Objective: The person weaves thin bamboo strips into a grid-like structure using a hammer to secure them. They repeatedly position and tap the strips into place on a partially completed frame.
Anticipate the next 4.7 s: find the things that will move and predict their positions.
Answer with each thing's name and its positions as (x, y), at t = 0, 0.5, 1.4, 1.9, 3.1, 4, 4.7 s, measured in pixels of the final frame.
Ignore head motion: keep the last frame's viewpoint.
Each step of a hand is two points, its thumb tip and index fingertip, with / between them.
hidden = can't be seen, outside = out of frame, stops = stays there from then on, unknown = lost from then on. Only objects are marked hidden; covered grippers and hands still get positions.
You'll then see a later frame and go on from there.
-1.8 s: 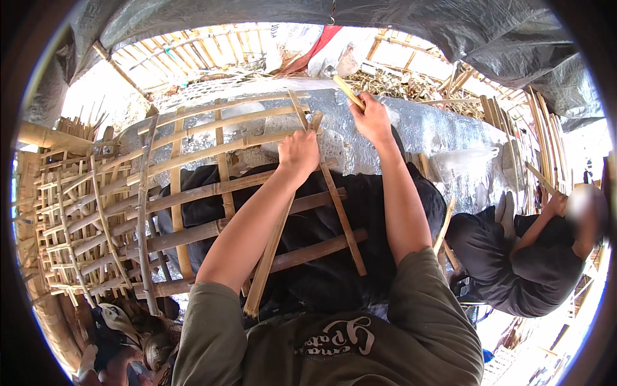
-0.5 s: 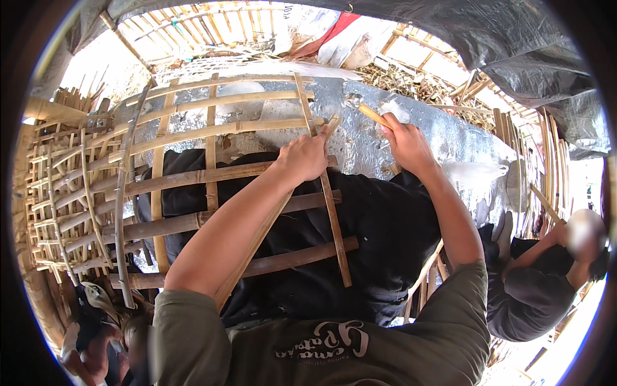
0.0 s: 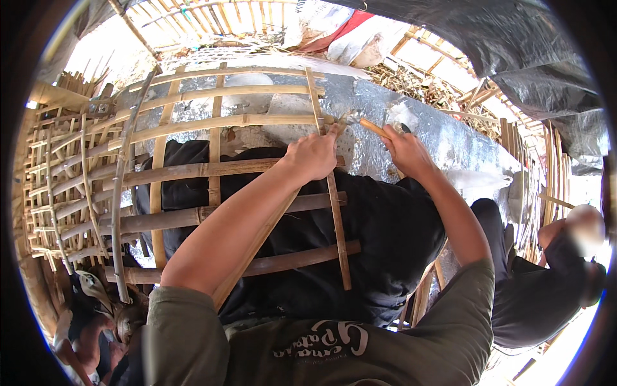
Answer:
hammer with wooden handle: (380, 131) (380, 138) (386, 137) (382, 129) (384, 129) (397, 114) (372, 133)
left hand: (330, 148)/(333, 125) (331, 147)/(334, 127) (334, 150)/(336, 128) (333, 148)/(336, 125) (335, 150)/(336, 128) (325, 142)/(320, 121) (318, 131)/(318, 139)
right hand: (384, 140)/(388, 135) (384, 144)/(387, 137) (389, 141)/(392, 136) (385, 138)/(391, 134) (387, 137)/(391, 135) (401, 79)/(404, 91) (363, 104)/(369, 109)

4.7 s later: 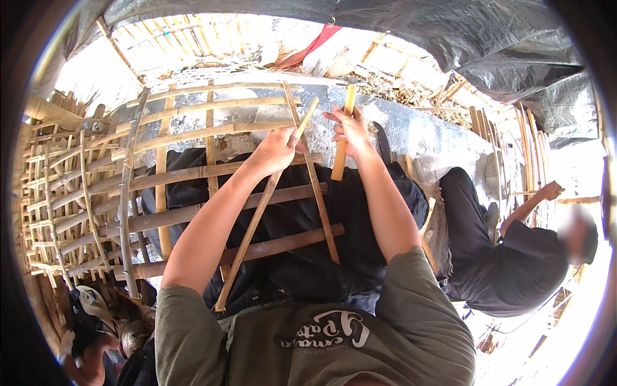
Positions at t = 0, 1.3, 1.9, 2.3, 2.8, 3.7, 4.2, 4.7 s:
left hand: (298, 132)/(298, 139) (301, 144)/(298, 148) stops
right hand: (334, 106)/(340, 110) (325, 116)/(326, 122) (325, 116)/(327, 120) (327, 113)/(332, 119) (328, 113)/(332, 117) (329, 115)/(332, 119) stops

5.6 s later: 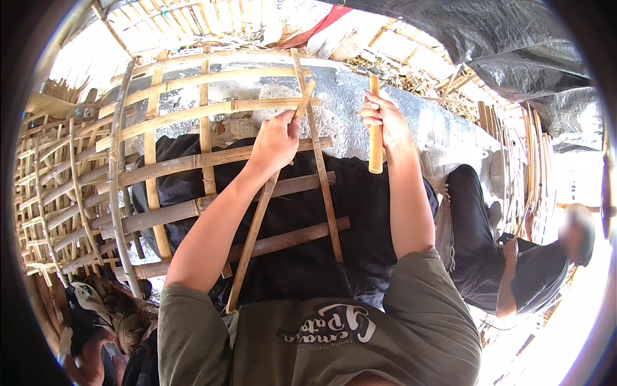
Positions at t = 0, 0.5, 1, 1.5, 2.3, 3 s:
long flat bamboo strip: (267, 191) (264, 192) (263, 192) (253, 158) (258, 164) (255, 165)
left hand: (299, 120)/(299, 121) (299, 120)/(296, 126) (298, 121)/(293, 114) (251, 76)/(244, 74) (258, 103)/(244, 81) (257, 104)/(259, 89)

